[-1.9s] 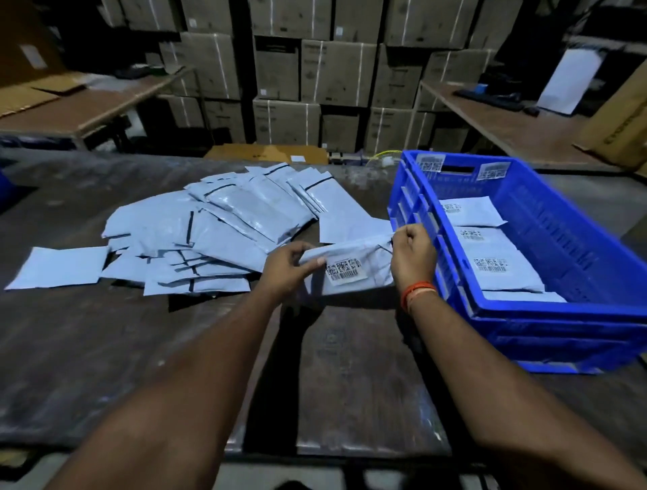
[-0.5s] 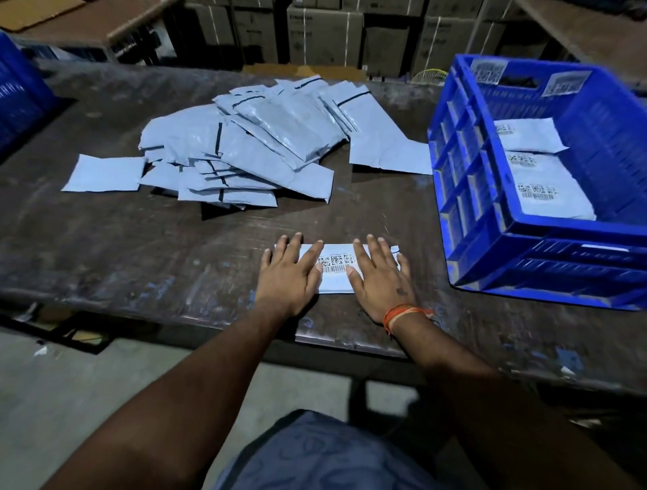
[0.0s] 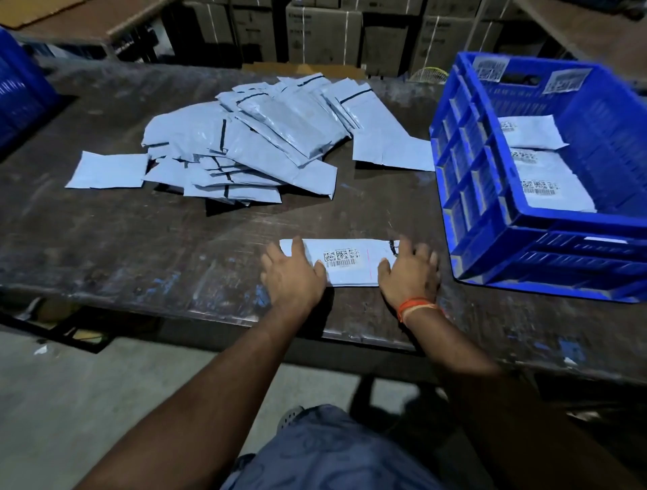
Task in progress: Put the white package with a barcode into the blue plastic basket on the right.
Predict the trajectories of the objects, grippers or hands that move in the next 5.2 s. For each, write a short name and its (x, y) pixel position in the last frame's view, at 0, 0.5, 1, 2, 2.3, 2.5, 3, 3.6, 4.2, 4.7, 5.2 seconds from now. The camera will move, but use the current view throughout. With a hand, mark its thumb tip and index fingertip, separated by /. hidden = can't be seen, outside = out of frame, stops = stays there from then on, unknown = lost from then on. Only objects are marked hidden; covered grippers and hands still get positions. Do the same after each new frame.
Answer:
white barcode package: (341, 262) (338, 257) (360, 164) (592, 192) (577, 217) (572, 218) stops
white barcode package: (393, 151) (393, 151) (393, 151) (393, 151) (393, 151) (393, 151) (393, 151) (393, 151) (393, 151) (381, 148) (361, 205)
left hand: (316, 262)/(295, 240) (302, 248)/(297, 241) (311, 150)/(311, 144) unknown
right hand: (386, 260)/(402, 243) (388, 260)/(378, 252) (430, 164)/(417, 156) outside/(645, 179) (628, 223)/(626, 219) (615, 222)/(609, 220) (630, 183)/(627, 179) (448, 107)/(443, 112) (385, 173)/(380, 171) (403, 174)/(399, 142) (396, 186)/(388, 175)

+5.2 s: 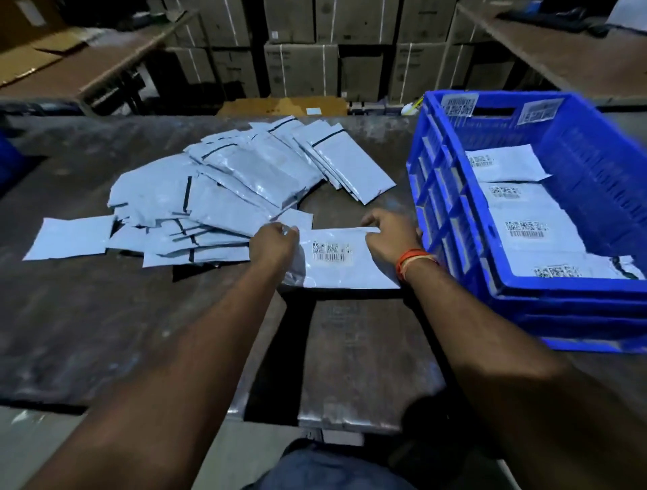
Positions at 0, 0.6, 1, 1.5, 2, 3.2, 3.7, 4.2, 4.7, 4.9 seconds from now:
white barcode package: (339, 258) (340, 291) (338, 292) (341, 297) (310, 277) (508, 160) (552, 223) (550, 265) (548, 259) (548, 259)
left hand: (293, 228)/(291, 241) (328, 294)/(321, 272) (320, 295)/(315, 269) (306, 298)/(305, 280) (266, 277)/(275, 268) (446, 158)/(453, 150) (495, 213)/(495, 207) (488, 269)/(471, 267) (537, 202)/(546, 192) (504, 169)/(514, 163)
right hand: (373, 239)/(364, 226) (352, 287)/(352, 261) (350, 291)/(355, 263) (368, 301)/(372, 275) (344, 280)/(342, 264) (578, 160)/(572, 152) (614, 227)/(606, 224) (639, 276)/(630, 279) (617, 205)/(618, 207) (551, 177)/(550, 177)

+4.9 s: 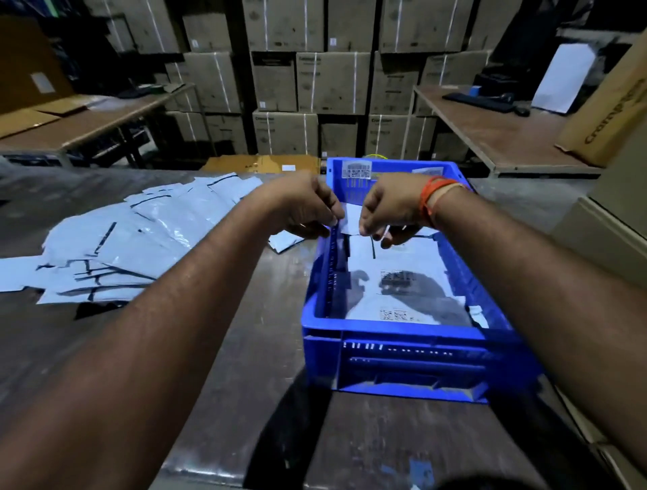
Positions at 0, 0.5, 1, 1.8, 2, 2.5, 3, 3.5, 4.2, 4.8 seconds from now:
white barcode package: (282, 237) (282, 237) (282, 237) (220, 270) (222, 294) (219, 346) (219, 346) (221, 346) (178, 282) (345, 213)
left hand: (329, 225)/(338, 220) (232, 225)/(236, 220) (237, 243)/(241, 240) (200, 241)/(183, 219) (191, 284)/(185, 267) (198, 364)/(198, 340) (199, 348)/(211, 324) (196, 346)/(201, 325) (150, 278)/(161, 268) (286, 208)/(295, 200)
right hand: (368, 233)/(369, 233) (267, 212)/(277, 210) (263, 251)/(286, 216) (258, 280)/(252, 278) (257, 302)/(253, 304) (262, 343)/(271, 317) (224, 351)/(240, 325) (247, 352)/(274, 327) (225, 282)/(220, 272) (405, 216)/(395, 209)

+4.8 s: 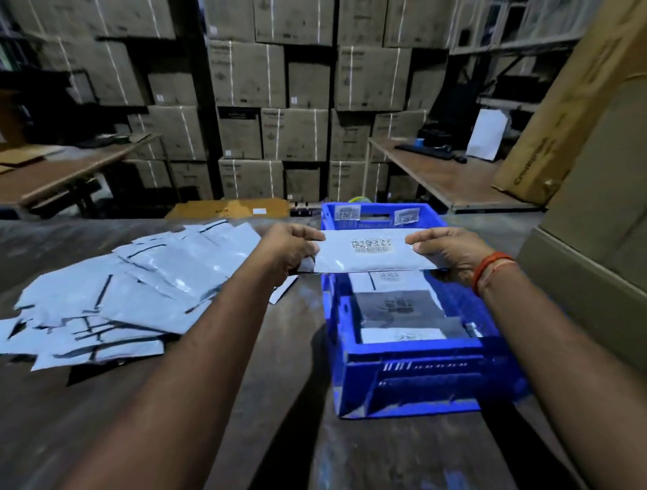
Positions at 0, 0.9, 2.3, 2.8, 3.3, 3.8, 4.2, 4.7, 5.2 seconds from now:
white barcode package: (372, 251) (395, 274) stops
white barcode package: (150, 303) (150, 303) (150, 303) (191, 314) (229, 320) (242, 372) (244, 371) (246, 368) (216, 386)
left hand: (312, 250)/(320, 242) (358, 270)/(354, 267) (200, 264)/(215, 254) (170, 324)/(180, 308) (182, 306)/(178, 300) (213, 372)/(213, 358) (224, 378)/(227, 354) (220, 356)/(215, 326) (240, 366)/(214, 346)
right hand: (416, 251)/(408, 245) (421, 268)/(415, 261) (242, 268)/(238, 263) (209, 326)/(209, 321) (275, 295)/(271, 290) (261, 361)/(267, 337) (248, 375)/(258, 349) (266, 379)/(284, 364) (258, 386)/(257, 378)

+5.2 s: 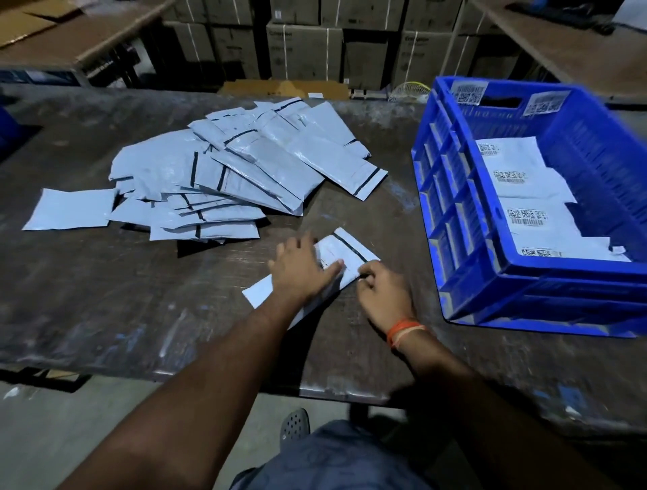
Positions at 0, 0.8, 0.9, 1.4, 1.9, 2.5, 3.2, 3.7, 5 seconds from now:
white barcode package: (315, 275) (337, 288) (337, 289) (322, 259) (375, 151) (588, 125) (545, 169) (522, 180) (522, 180)
white barcode package: (336, 164) (336, 164) (336, 164) (336, 164) (336, 164) (336, 164) (336, 164) (336, 164) (346, 193)
left hand: (340, 260)/(310, 237) (305, 285)/(283, 270) (306, 292)/(284, 273) (276, 250)/(276, 240) (317, 145)/(318, 138) (495, 125)/(513, 115) (487, 144)/(475, 137) (401, 105)/(412, 98) (313, 184)/(312, 173)
right hand: (363, 281)/(359, 273) (374, 286)/(383, 262) (376, 292)/(383, 266) (371, 265)/(360, 250) (443, 157)/(432, 150) (626, 143)/(616, 134) (569, 153)/(568, 149) (451, 106)/(452, 110) (372, 183)/(367, 171)

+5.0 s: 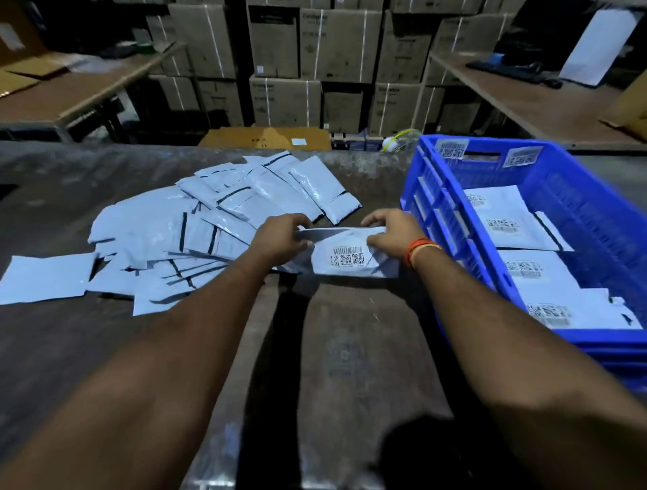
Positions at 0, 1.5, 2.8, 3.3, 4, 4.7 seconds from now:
white barcode package: (344, 252) (338, 366) (362, 348) (358, 349) (339, 278) (513, 174)
left hand: (310, 244)/(308, 232) (321, 363)/(302, 341) (347, 352)/(343, 322) (304, 344)/(292, 326) (288, 272)/(288, 268) (447, 172)/(454, 166)
right hand: (371, 242)/(364, 230) (387, 370)/(391, 344) (366, 355)/(369, 324) (410, 360)/(413, 330) (392, 286)/(380, 276) (573, 190)/(564, 182)

